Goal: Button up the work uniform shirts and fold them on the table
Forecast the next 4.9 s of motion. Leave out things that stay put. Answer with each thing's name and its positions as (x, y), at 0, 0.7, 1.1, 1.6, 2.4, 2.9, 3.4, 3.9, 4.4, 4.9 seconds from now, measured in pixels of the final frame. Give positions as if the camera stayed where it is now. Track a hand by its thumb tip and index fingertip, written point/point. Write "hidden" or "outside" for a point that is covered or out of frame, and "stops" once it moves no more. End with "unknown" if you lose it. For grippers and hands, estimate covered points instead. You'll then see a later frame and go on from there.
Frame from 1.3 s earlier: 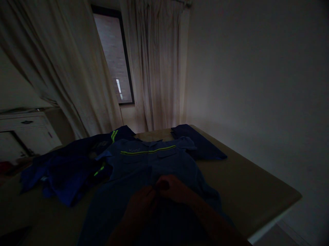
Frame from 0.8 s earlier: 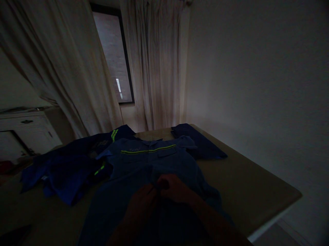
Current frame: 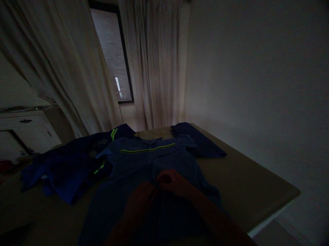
left hand: (155, 191)/(156, 194) (156, 186)/(156, 190) (154, 187)/(153, 191) (154, 189)/(154, 195) (155, 191)/(151, 195) (147, 205)/(143, 187) (144, 174)/(148, 172) (155, 186)/(159, 184) (152, 179)/(153, 180) (151, 179)/(153, 178)
right hand: (160, 187)/(157, 182) (158, 190)/(154, 185) (158, 189)/(157, 186) (157, 191)/(154, 191) (156, 186)/(155, 189) (161, 201)/(161, 203) (157, 179)/(157, 178) (159, 174)/(157, 174) (156, 181)/(158, 182) (156, 176)/(156, 177)

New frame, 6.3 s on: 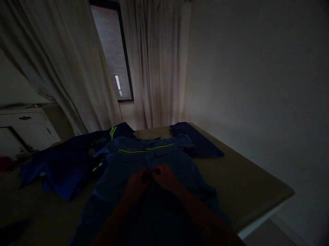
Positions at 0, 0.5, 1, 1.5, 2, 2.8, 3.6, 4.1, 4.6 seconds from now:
right hand: (153, 173)/(150, 174) (150, 180)/(148, 180) (151, 182)/(151, 179) (152, 176)/(153, 176) (152, 182)/(152, 178) (154, 177)/(151, 176) (153, 177)/(152, 175) stops

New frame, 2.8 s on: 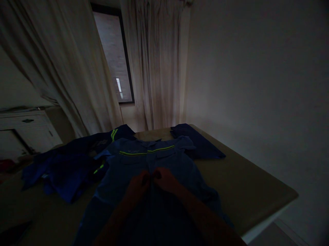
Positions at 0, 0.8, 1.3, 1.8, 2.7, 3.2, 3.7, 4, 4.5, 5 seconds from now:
left hand: (149, 181)/(150, 179) (148, 179)/(151, 180) (153, 176)/(150, 180) (150, 180)/(151, 180) (148, 178)/(149, 182) (149, 176)/(148, 183) (149, 180)/(151, 174) (150, 181)/(151, 180) (150, 179)/(151, 181) (146, 174)/(148, 172)
right hand: (155, 180)/(152, 178) (154, 180)/(153, 177) (153, 181)/(154, 179) (153, 182)/(153, 179) (152, 180)/(151, 179) (152, 178)/(151, 177) (154, 177)/(153, 181) (152, 176)/(153, 182) (152, 175)/(154, 181) (150, 173)/(150, 173)

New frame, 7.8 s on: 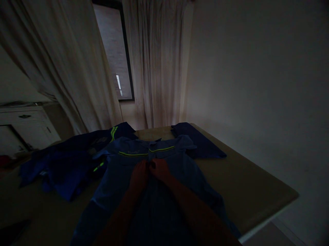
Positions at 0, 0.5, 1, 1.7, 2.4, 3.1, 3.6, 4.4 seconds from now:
gray-blue work shirt with thin yellow stripe: (150, 188) (150, 188) (150, 188) (149, 188) (150, 187) (150, 186) (150, 187) (151, 174)
left hand: (146, 167)/(148, 167) (146, 165)/(149, 167) (146, 164)/(148, 162) (146, 164)/(146, 161) (146, 165)/(146, 161) (148, 165)/(148, 162) (148, 165)/(149, 164) (140, 141)/(142, 141)
right hand: (150, 166)/(150, 166) (152, 162)/(150, 166) (149, 165)/(150, 165) (149, 165)/(149, 164) (149, 166)/(149, 164) (149, 163)/(150, 163) (151, 161)/(150, 164) (166, 150)/(167, 147)

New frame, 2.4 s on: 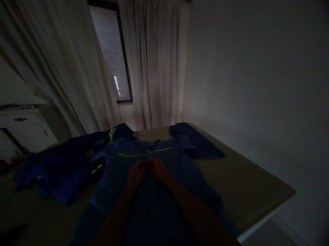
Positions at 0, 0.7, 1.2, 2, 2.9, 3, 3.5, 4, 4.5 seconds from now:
gray-blue work shirt with thin yellow stripe: (149, 189) (149, 188) (149, 188) (150, 175) (148, 171) (149, 172) (149, 175) (149, 174) (150, 171)
left hand: (145, 166)/(145, 163) (147, 166)/(147, 163) (147, 166)/(148, 165) (139, 142)/(141, 142) (135, 142)/(135, 138) (135, 143)/(136, 138) (137, 149)/(138, 146) (135, 147)/(141, 147) (135, 141)/(138, 139)
right hand: (148, 167)/(148, 166) (148, 164)/(149, 164) (149, 162)/(149, 165) (164, 151)/(166, 147) (159, 137)/(157, 138) (161, 135)/(160, 136) (183, 133)/(182, 131) (159, 144)/(157, 132) (162, 140)/(158, 137)

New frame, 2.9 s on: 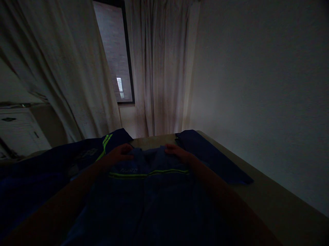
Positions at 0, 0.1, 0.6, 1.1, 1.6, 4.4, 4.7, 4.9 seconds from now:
gray-blue work shirt with thin yellow stripe: (148, 202) (149, 202) (149, 204) (148, 204) (151, 199) (149, 213) stops
left hand: (132, 157)/(133, 150) (132, 158)/(134, 150) (135, 166)/(136, 161) (132, 164)/(140, 164) (132, 154)/(137, 151) (88, 160)/(87, 166) unknown
right hand: (164, 152)/(161, 151) (166, 148)/(165, 149) (194, 146)/(193, 142) (163, 159)/(161, 143) (167, 154)/(163, 150) (122, 194)/(121, 180) (123, 193)/(122, 181) (123, 193)/(120, 183)

